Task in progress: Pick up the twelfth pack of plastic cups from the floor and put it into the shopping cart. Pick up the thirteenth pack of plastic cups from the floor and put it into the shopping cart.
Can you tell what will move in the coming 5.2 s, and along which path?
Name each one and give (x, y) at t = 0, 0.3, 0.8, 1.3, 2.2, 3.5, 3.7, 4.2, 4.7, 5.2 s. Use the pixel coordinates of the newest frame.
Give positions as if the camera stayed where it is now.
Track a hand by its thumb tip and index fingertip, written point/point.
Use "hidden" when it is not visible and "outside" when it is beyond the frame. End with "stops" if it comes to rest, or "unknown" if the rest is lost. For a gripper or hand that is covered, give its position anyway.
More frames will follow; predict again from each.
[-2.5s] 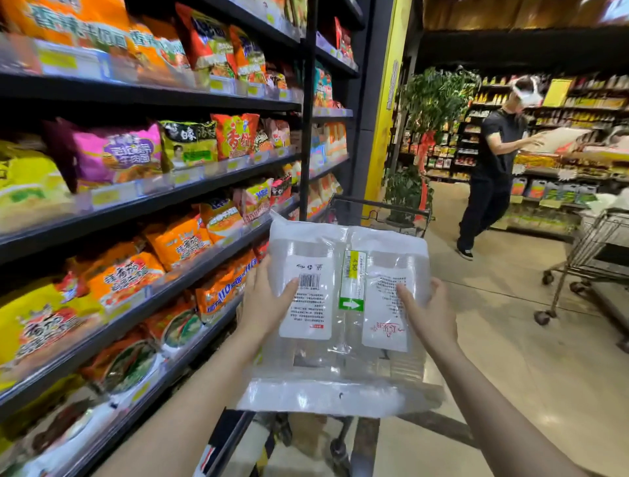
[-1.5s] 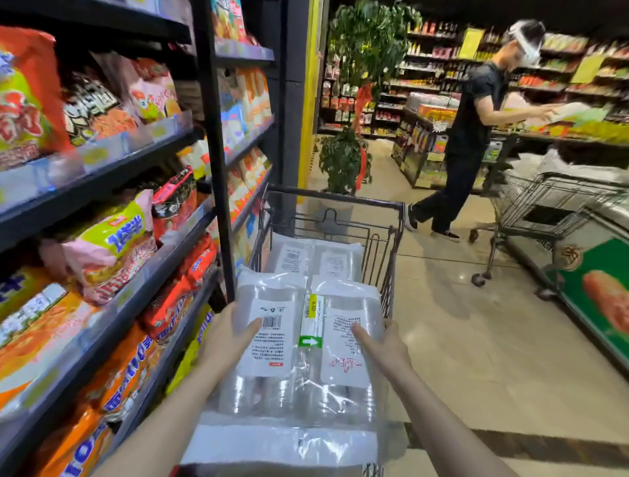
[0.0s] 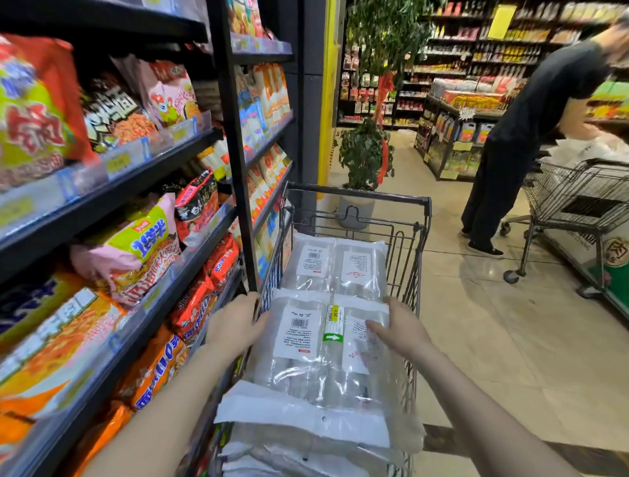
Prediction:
clear pack of plastic cups: (322, 364) (333, 352) (333, 352) (333, 352) hidden hidden hidden hidden hidden hidden
left hand: (269, 305)/(259, 292) (242, 317)/(231, 304) (175, 410)/(140, 372) unknown
right hand: (365, 318)/(381, 295) (334, 318)/(344, 289) (304, 346)/(300, 306) outside unknown

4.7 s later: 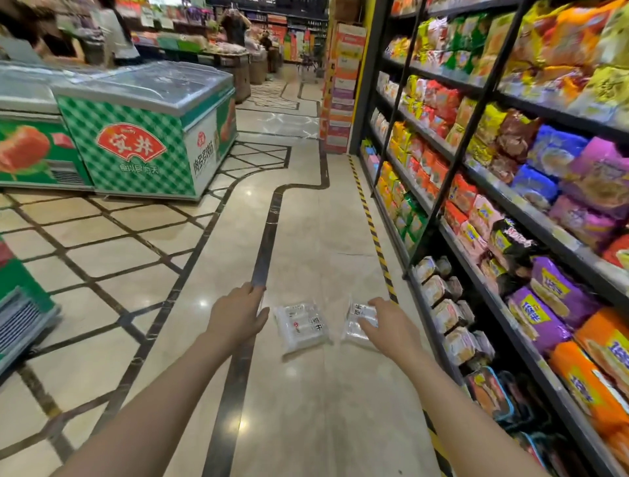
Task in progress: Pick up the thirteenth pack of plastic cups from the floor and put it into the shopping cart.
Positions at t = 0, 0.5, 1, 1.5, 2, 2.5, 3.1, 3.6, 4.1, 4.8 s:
clear pack of plastic cups: (301, 326) (301, 326) (301, 326) (301, 326) (302, 326) (301, 329) (327, 288) (369, 218) (399, 192) (431, 226)
left hand: (268, 303)/(264, 281) (285, 237)/(283, 229) (286, 233)/(285, 230) (299, 268)/(299, 265) (304, 301)/(302, 296) (303, 304)/(301, 298) (322, 265)/(319, 257) (363, 195)/(362, 186) (399, 166)/(403, 159) (441, 184)/(466, 176)
right hand: (359, 312)/(368, 296) (333, 246)/(342, 241) (317, 247)/(324, 250) (316, 286)/(327, 288) (315, 324)/(329, 332) (315, 325)/(328, 335) (342, 284)/(359, 293) (392, 217)/(415, 226) (427, 192)/(458, 203) (445, 219)/(480, 260)

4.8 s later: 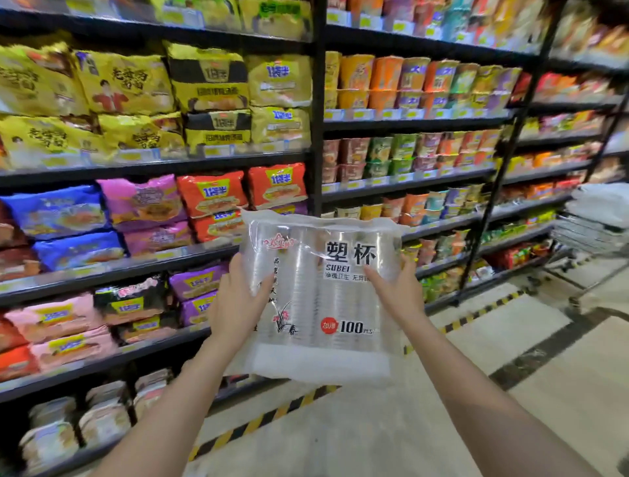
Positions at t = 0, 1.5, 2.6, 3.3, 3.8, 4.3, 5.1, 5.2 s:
clear pack of plastic cups: (319, 293) (602, 214) outside outside outside outside outside outside
left hand: (272, 272)/(243, 254) (570, 186)/(544, 176) (611, 169)/(591, 163) (616, 158)/(604, 153) (626, 158)/(612, 156) (627, 156)/(617, 155) outside/(622, 167) outside/(621, 171)
right hand: (365, 264)/(401, 251) outside outside outside outside outside outside outside

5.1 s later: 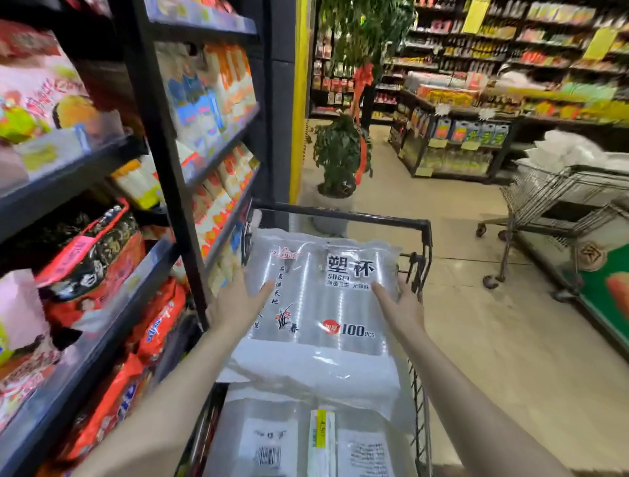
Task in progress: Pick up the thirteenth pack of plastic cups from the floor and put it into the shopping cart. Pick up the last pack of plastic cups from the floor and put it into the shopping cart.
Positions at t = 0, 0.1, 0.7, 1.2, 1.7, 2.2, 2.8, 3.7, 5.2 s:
clear pack of plastic cups: (319, 315) (318, 313) (321, 313) (319, 309) (325, 303) (325, 303) (325, 303) hidden hidden
left hand: (272, 277)/(245, 267) (274, 278)/(250, 269) (280, 271)/(258, 267) (272, 269)/(259, 261) (251, 299)/(245, 280) outside unknown
right hand: (373, 279)/(397, 270) (369, 277)/(390, 271) (362, 276)/(380, 276) (363, 273)/(381, 263) (328, 304)/(333, 274) (350, 429)/(338, 363) unknown

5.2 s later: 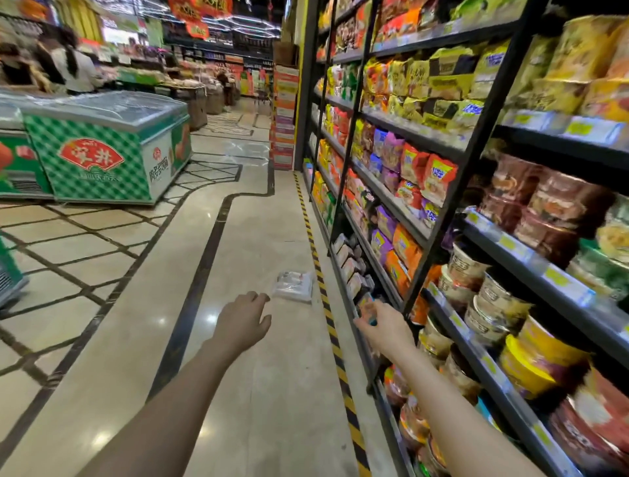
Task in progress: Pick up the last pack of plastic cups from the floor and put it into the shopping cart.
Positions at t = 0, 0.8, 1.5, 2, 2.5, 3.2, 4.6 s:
clear pack of plastic cups: (294, 286) (294, 286) (294, 286) (294, 286) (296, 287) (295, 291) (305, 164)
left hand: (270, 312)/(266, 295) (277, 210)/(275, 205) (277, 202)/(275, 203) (284, 240)/(280, 242) (284, 281)/(274, 287) (285, 283)/(277, 291) (294, 144)/(281, 145)
right hand: (353, 315)/(363, 305) (320, 211)/(325, 212) (302, 200)/(306, 201) (300, 231)/(302, 230) (294, 267)/(296, 264) (294, 274)/(297, 270) (318, 153)/(327, 156)

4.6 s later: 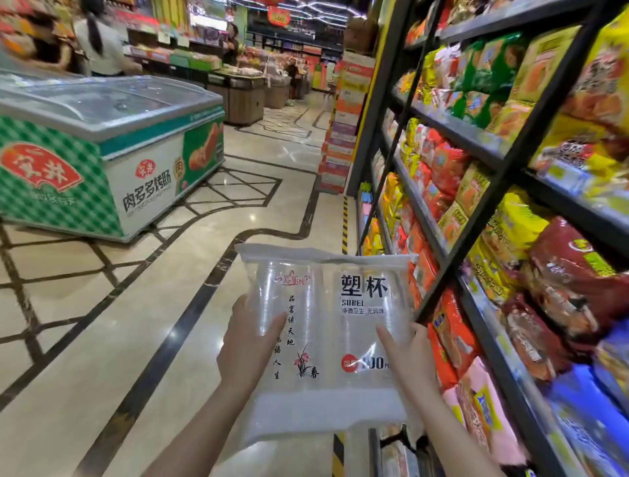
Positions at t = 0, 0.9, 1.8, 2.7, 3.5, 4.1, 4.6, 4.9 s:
clear pack of plastic cups: (326, 339) (503, 373) hidden hidden hidden hidden hidden hidden
left hand: (286, 309)/(251, 287) (475, 294)/(452, 255) unknown
right hand: (377, 326)/(407, 323) (623, 430)/outside unknown

